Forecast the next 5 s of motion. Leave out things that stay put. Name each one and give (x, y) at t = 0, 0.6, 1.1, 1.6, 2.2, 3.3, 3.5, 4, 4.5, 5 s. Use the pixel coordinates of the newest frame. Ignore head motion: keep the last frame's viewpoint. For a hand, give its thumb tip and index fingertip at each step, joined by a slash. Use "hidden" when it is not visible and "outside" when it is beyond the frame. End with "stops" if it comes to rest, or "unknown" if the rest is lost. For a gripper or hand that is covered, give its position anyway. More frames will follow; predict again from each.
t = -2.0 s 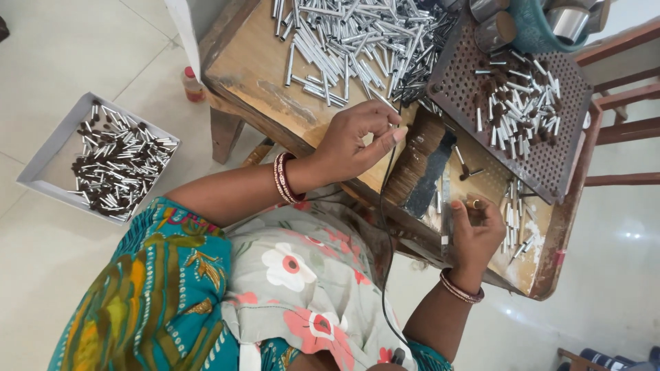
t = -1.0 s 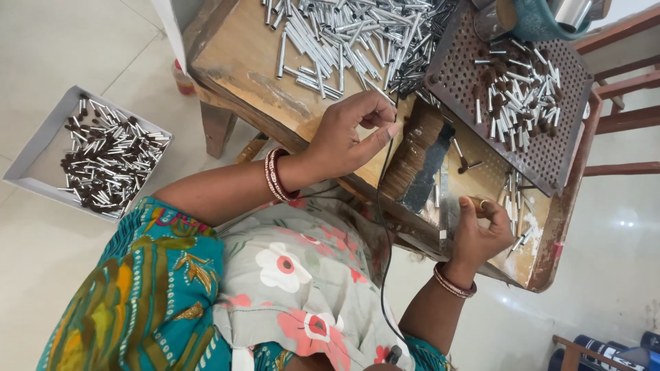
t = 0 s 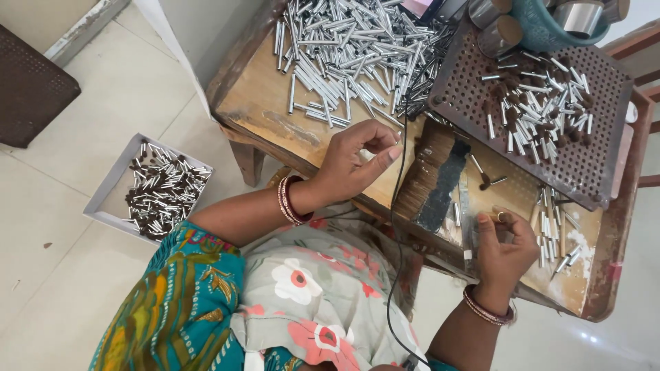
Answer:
short brass tube: (499, 216) (502, 218) (490, 225) (476, 229) (484, 215) stops
silver metal ferrule: (398, 139) (397, 144) (396, 148) (390, 151) stops
tuft of brown bristles: hidden hidden hidden hidden (480, 234) (499, 243) (500, 243) (499, 239) (495, 241) (463, 236)
left hand: (398, 150)/(392, 144) (399, 151)/(389, 155) (395, 157)/(389, 154) (390, 165)/(381, 161) (468, 220)/(462, 221) (384, 91)/(385, 92) stops
right hand: (483, 212)/(496, 213) (484, 212)/(495, 214) (475, 219)/(490, 224) (490, 220)/(495, 225) (496, 241)/(486, 238) (510, 251)/(511, 247) (510, 250)/(512, 247) (508, 248)/(512, 245) (503, 249)/(504, 247) (472, 239)/(473, 236)

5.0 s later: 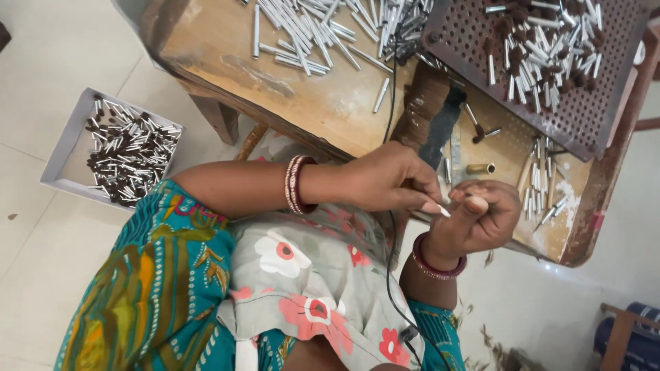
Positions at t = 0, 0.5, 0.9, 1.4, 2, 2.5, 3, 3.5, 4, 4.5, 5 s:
silver ferrule for a brush head: (441, 209) (437, 180) (437, 181) (434, 186) (436, 184) (486, 192) (535, 187) (538, 178) (537, 177) (529, 175) (535, 174)
tuft of brown bristles: (467, 196) (449, 187) (448, 187) (449, 188) (451, 190) hidden hidden hidden hidden hidden hidden
left hand: (429, 211)/(433, 204) (420, 175)/(429, 165) (421, 177)/(429, 166) (418, 184)/(428, 174) (421, 186)/(424, 174) (400, 142)/(415, 138) outside/(451, 369) (451, 346)/(458, 331) (454, 324)/(452, 319) (360, 369)/(385, 363) (362, 369)/(404, 370)
right hand: (478, 200)/(478, 194) (466, 191)/(457, 180) (459, 194)/(456, 183) (432, 192)/(449, 185) (424, 247)/(467, 177) (501, 201)/(498, 193) (548, 200)/(542, 198) (552, 187)/(542, 192) (550, 187)/(542, 188) (542, 185)/(534, 186) (549, 186)/(542, 188)

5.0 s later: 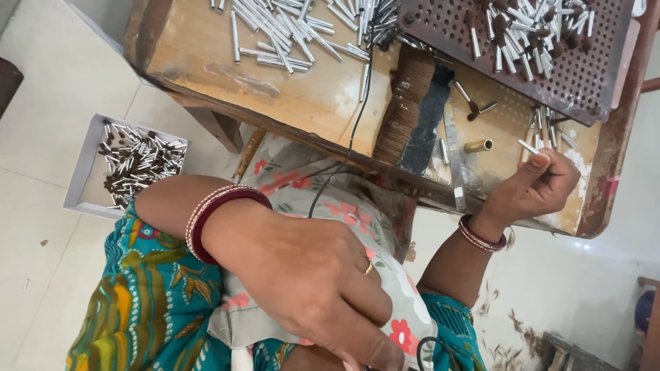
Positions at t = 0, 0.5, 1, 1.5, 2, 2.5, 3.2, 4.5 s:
silver ferrule for a brush head: (529, 148) (504, 178) (482, 173) (396, 115) (358, 71) (360, 72) (362, 68) (360, 63)
left hand: (350, 359)/(391, 357) (344, 315)/(392, 298) (413, 224)/(418, 215) (396, 138)/(399, 133) (361, 74)/(354, 75) (361, 79)/(352, 81) (362, 77)/(353, 78) (361, 73)/(352, 75)
right hand: (543, 159)/(539, 162) (519, 192)/(521, 182) (486, 195)/(497, 183) (478, 147)/(490, 143) (526, 179)/(540, 177) outside (491, 345)/(492, 338) unknown

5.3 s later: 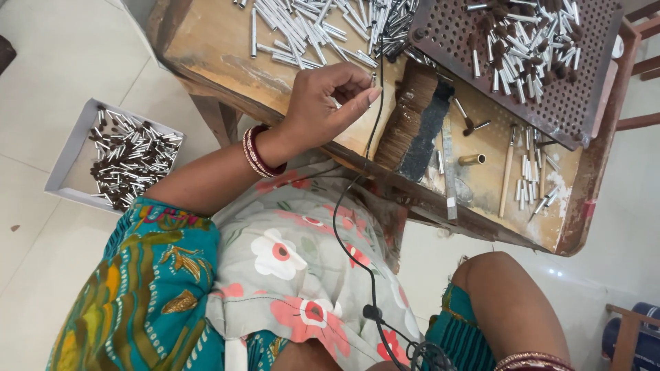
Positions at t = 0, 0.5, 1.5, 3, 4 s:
silver ferrule for a brush head: (372, 80) (375, 84) (416, 120) (434, 195) (439, 199)
thin wooden stick: (505, 178) (505, 178) (459, 204) (511, 177) (511, 177)
left hand: (374, 92)/(364, 94) (374, 94)/(366, 95) (416, 128)/(414, 128) (431, 188)/(432, 176) (434, 201)/(436, 197)

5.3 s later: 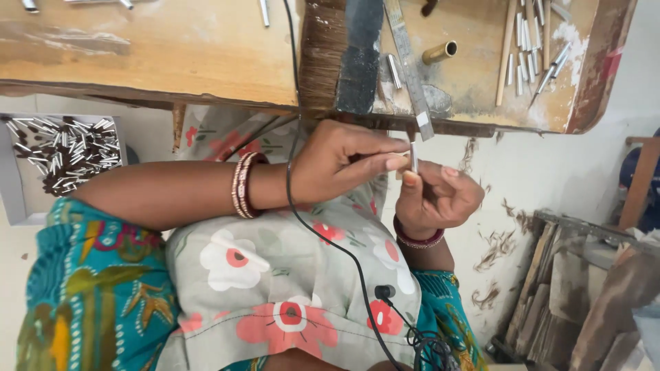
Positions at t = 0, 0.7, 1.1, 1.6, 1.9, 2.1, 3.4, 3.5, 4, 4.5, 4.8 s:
silver ferrule for a brush head: (414, 158) outside (369, 107) (355, 107) (355, 106) (350, 109) hidden hidden hidden hidden hidden
tuft of brown bristles: hidden hidden (377, 73) (364, 77) (363, 71) (359, 72) hidden hidden hidden hidden hidden
left hand: (394, 171)/(402, 157) (334, 135)/(334, 104) (300, 73)/(308, 55) (326, 97)/(330, 78) (331, 95)/(331, 72) (330, 93)/(326, 71) (280, 62)/(289, 22) (287, 70)/(296, 22) (305, 85)/(324, 1) (311, 85)/(312, 41) (327, 89)/(319, 73)
right hand: (414, 175)/(445, 170) outside (350, 121)/(361, 113) (349, 115)/(361, 113) (349, 117)/(360, 110) (346, 116)/(359, 113) outside outside (372, 101)/(384, 95) (332, 74)/(342, 72) (336, 68)/(351, 66)

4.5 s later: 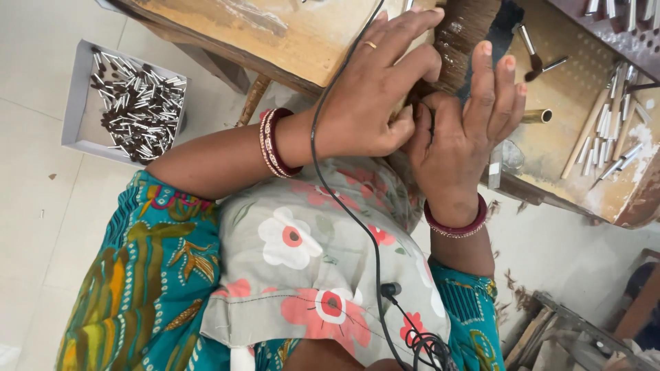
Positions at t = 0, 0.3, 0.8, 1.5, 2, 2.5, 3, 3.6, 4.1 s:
short brass tube: (537, 116) (537, 116) (537, 116) (537, 116) (537, 116) (537, 116) (540, 114) (543, 112) (543, 136)
tuft of brown bristles: hidden hidden (477, 112) (472, 127) hidden hidden hidden hidden hidden
left hand: (405, 107)/(425, 70) (414, 115)/(413, 99) (424, 107)/(425, 78) (465, 137)/(457, 127) (487, 155)/(478, 142) (519, 129)/(586, 43) (516, 119)/(577, 70) (538, 70)/(574, 13) (441, 43)/(431, 27)
right hand: (422, 103)/(430, 104) (429, 99)/(438, 101) (485, 127)/(493, 120) (476, 151)/(483, 138) (478, 163)/(496, 138) (559, 122)/(553, 121) (533, 115)/(533, 120) (517, 113)/(552, 95) (512, 116)/(531, 121)

